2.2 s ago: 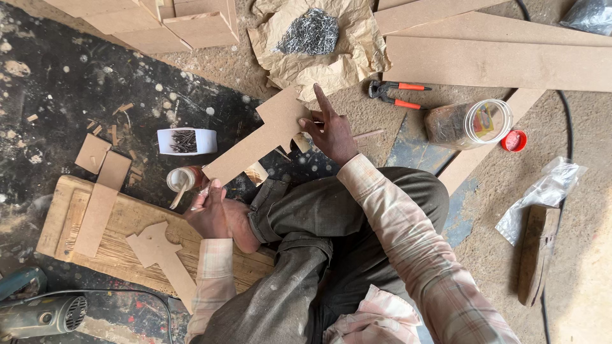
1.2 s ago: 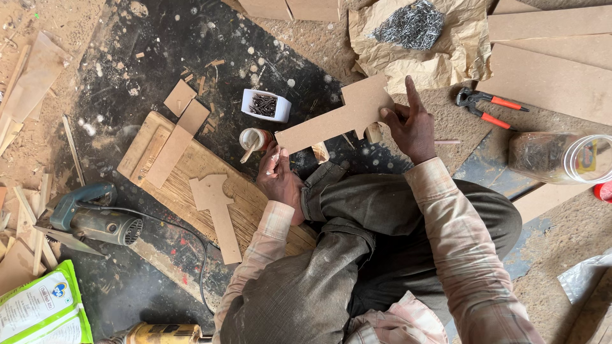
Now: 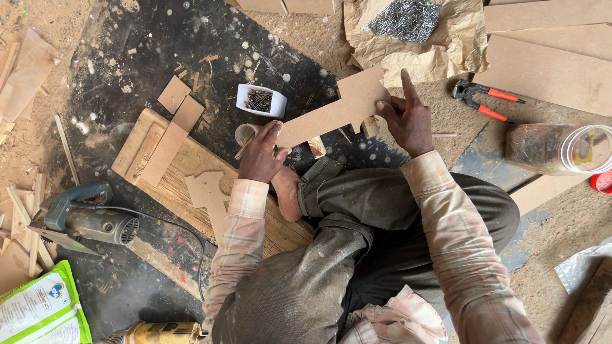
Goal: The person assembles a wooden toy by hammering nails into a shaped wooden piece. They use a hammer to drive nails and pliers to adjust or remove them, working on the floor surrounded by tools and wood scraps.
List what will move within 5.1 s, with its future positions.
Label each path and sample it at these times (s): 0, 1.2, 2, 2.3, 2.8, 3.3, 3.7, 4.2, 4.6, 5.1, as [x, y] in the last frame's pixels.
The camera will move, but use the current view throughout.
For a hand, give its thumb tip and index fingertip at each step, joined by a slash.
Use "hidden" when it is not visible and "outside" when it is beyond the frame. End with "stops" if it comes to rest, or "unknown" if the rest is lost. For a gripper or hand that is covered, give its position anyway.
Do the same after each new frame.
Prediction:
left hand: [288, 153]/[279, 123] [286, 154]/[287, 127] [288, 152]/[289, 125] [295, 154]/[288, 125] [330, 136]/[322, 110] [326, 137]/[325, 112] [326, 137]/[326, 112] [326, 137]/[324, 111] [278, 157]/[270, 145] [280, 150]/[279, 146]
right hand: [377, 105]/[407, 72] [368, 118]/[403, 74] [366, 111]/[408, 72] stops

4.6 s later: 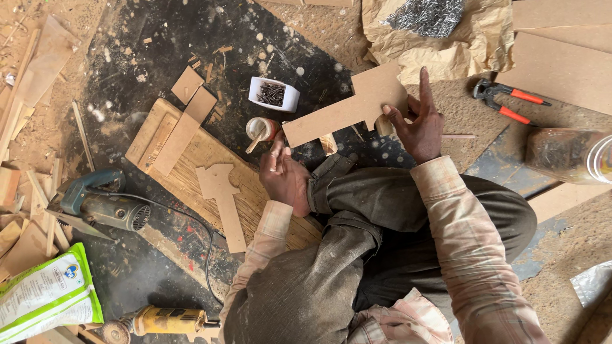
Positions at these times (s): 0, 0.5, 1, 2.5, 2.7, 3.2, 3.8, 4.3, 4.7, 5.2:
shaped wooden toy assembly: [348, 109] [347, 109] [345, 110] [333, 115] [333, 115] [333, 115] [347, 108] stops
left hand: [288, 151]/[281, 138] [291, 145]/[290, 140] [286, 143]/[285, 142] [286, 150]/[280, 145] [286, 145]/[281, 140] [294, 133]/[287, 126] [313, 111]/[314, 98] [316, 131]/[329, 109] [319, 136]/[335, 117] [296, 141]/[289, 120]
right hand: [383, 108]/[428, 69] [383, 108]/[428, 70] [382, 108]/[433, 71] [490, 192]/[538, 182] [489, 191]/[539, 180] [484, 189]/[533, 175] [475, 179]/[525, 159] [413, 101]/[448, 69] [388, 102]/[432, 66] [388, 104]/[427, 67]

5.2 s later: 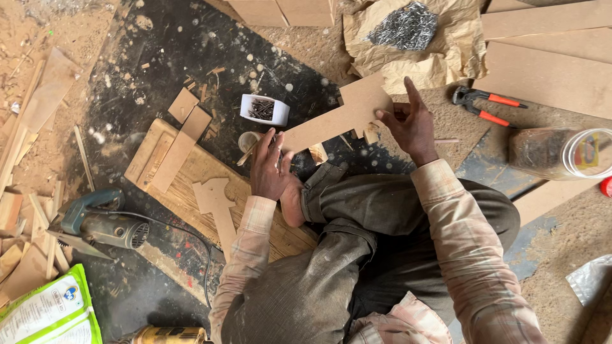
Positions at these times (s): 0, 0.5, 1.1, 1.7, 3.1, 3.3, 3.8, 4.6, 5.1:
shaped wooden toy assembly: [338, 118] [338, 118] [340, 119] [337, 120] [337, 119] [336, 120] [335, 119] [347, 126] [357, 124]
left hand: [289, 153]/[281, 134] [281, 154]/[283, 151] [284, 156]/[282, 149] [283, 156]/[281, 151] [290, 160]/[284, 128] [289, 158]/[284, 129] [290, 159]/[284, 128] [297, 167]/[290, 134] [309, 168]/[300, 133]
right hand: [375, 114]/[410, 78] [377, 114]/[412, 79] [387, 107]/[409, 80] [383, 110]/[408, 80] [382, 110]/[408, 81] [383, 110]/[408, 81] [381, 110]/[409, 82] [394, 122]/[428, 91] [405, 122]/[442, 91]

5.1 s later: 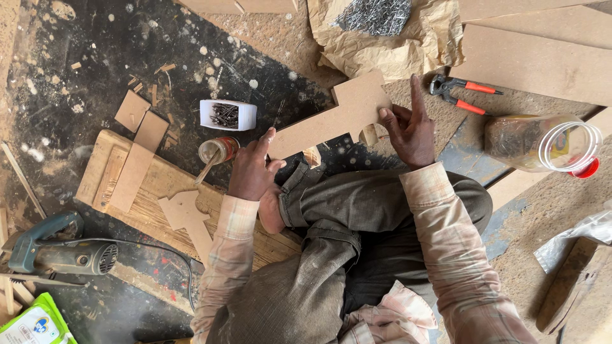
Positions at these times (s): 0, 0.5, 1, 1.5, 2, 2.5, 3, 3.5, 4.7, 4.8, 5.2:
shaped wooden toy assembly: [331, 118] [329, 121] [330, 128] [328, 129] [326, 125] [316, 123] [321, 112] [327, 107] [335, 110] stops
small steel nails (pinch): hidden hidden hidden hidden [337, 28] [323, 28] [280, 83] [266, 138] [281, 140] stops
left hand: [284, 165]/[270, 129] [286, 124]/[275, 104] [338, 24]/[341, 9] [340, 31]/[339, 25] [334, 29]/[340, 21] [316, 33]/[323, 29] [284, 90]/[284, 78] [268, 141]/[266, 130] [282, 145]/[278, 139] stops
right hand: [380, 111]/[417, 76] [378, 116]/[412, 82] [374, 125]/[408, 92] [370, 127]/[404, 94] [369, 121]/[403, 89] [360, 118]/[395, 85] [370, 106]/[403, 71] [378, 96]/[410, 62] [388, 98]/[423, 65] stops

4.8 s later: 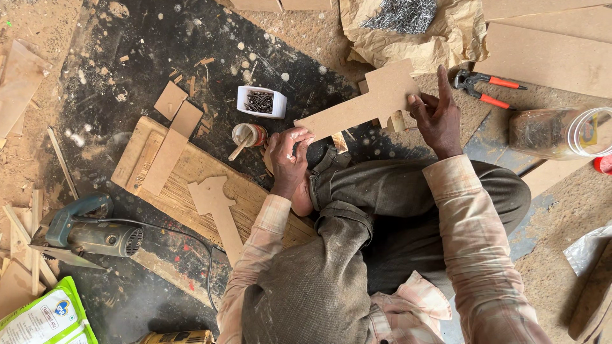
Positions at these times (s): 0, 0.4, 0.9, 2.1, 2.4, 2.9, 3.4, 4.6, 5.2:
shaped wooden toy assembly: [360, 107] [360, 107] [354, 108] [330, 99] [330, 96] [343, 100] [359, 99] [367, 102] [367, 102]
hammer: hidden hidden hidden hidden hidden [520, 206] [432, 154] [345, 140] [346, 140]
left hand: [307, 139]/[304, 133] [308, 138]/[306, 133] [302, 141]/[308, 141] [285, 126]/[284, 130] [285, 125]/[285, 128] [294, 129]/[299, 131] [313, 129]/[310, 124] [320, 135]/[314, 130] [322, 133]/[315, 124]
right hand: [411, 98]/[445, 67] [412, 98]/[444, 67] [408, 99]/[440, 68] [504, 208]/[540, 203] [450, 219]/[476, 205] [493, 220]/[564, 232] [422, 177]/[445, 154] [365, 165]/[360, 134] [369, 165]/[363, 135]

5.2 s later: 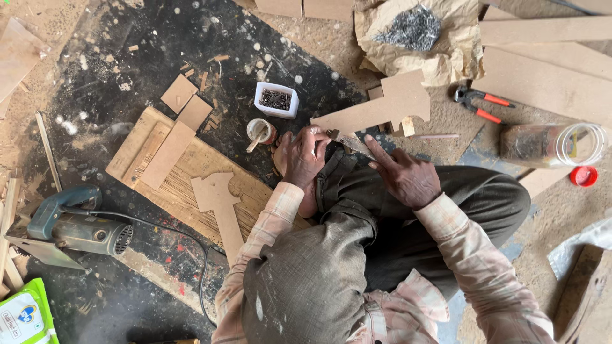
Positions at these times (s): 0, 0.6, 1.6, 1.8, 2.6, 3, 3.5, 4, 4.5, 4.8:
hammer: [353, 144] [355, 144] [368, 131] [374, 109] [370, 105] stops
left hand: [325, 139]/[320, 129] [325, 140]/[320, 133] [325, 141]/[319, 136] [325, 140]/[319, 134] [324, 143]/[320, 115] [323, 141]/[312, 114] [320, 145]/[315, 136] [323, 145]/[318, 120] [324, 144]/[325, 127] [325, 144]/[325, 128]
right hand: [373, 169]/[370, 139] [372, 168]/[369, 139] [375, 158]/[392, 123] [367, 137]/[392, 105] [356, 130]/[388, 100] [357, 130]/[389, 101] [356, 129]/[387, 100] stops

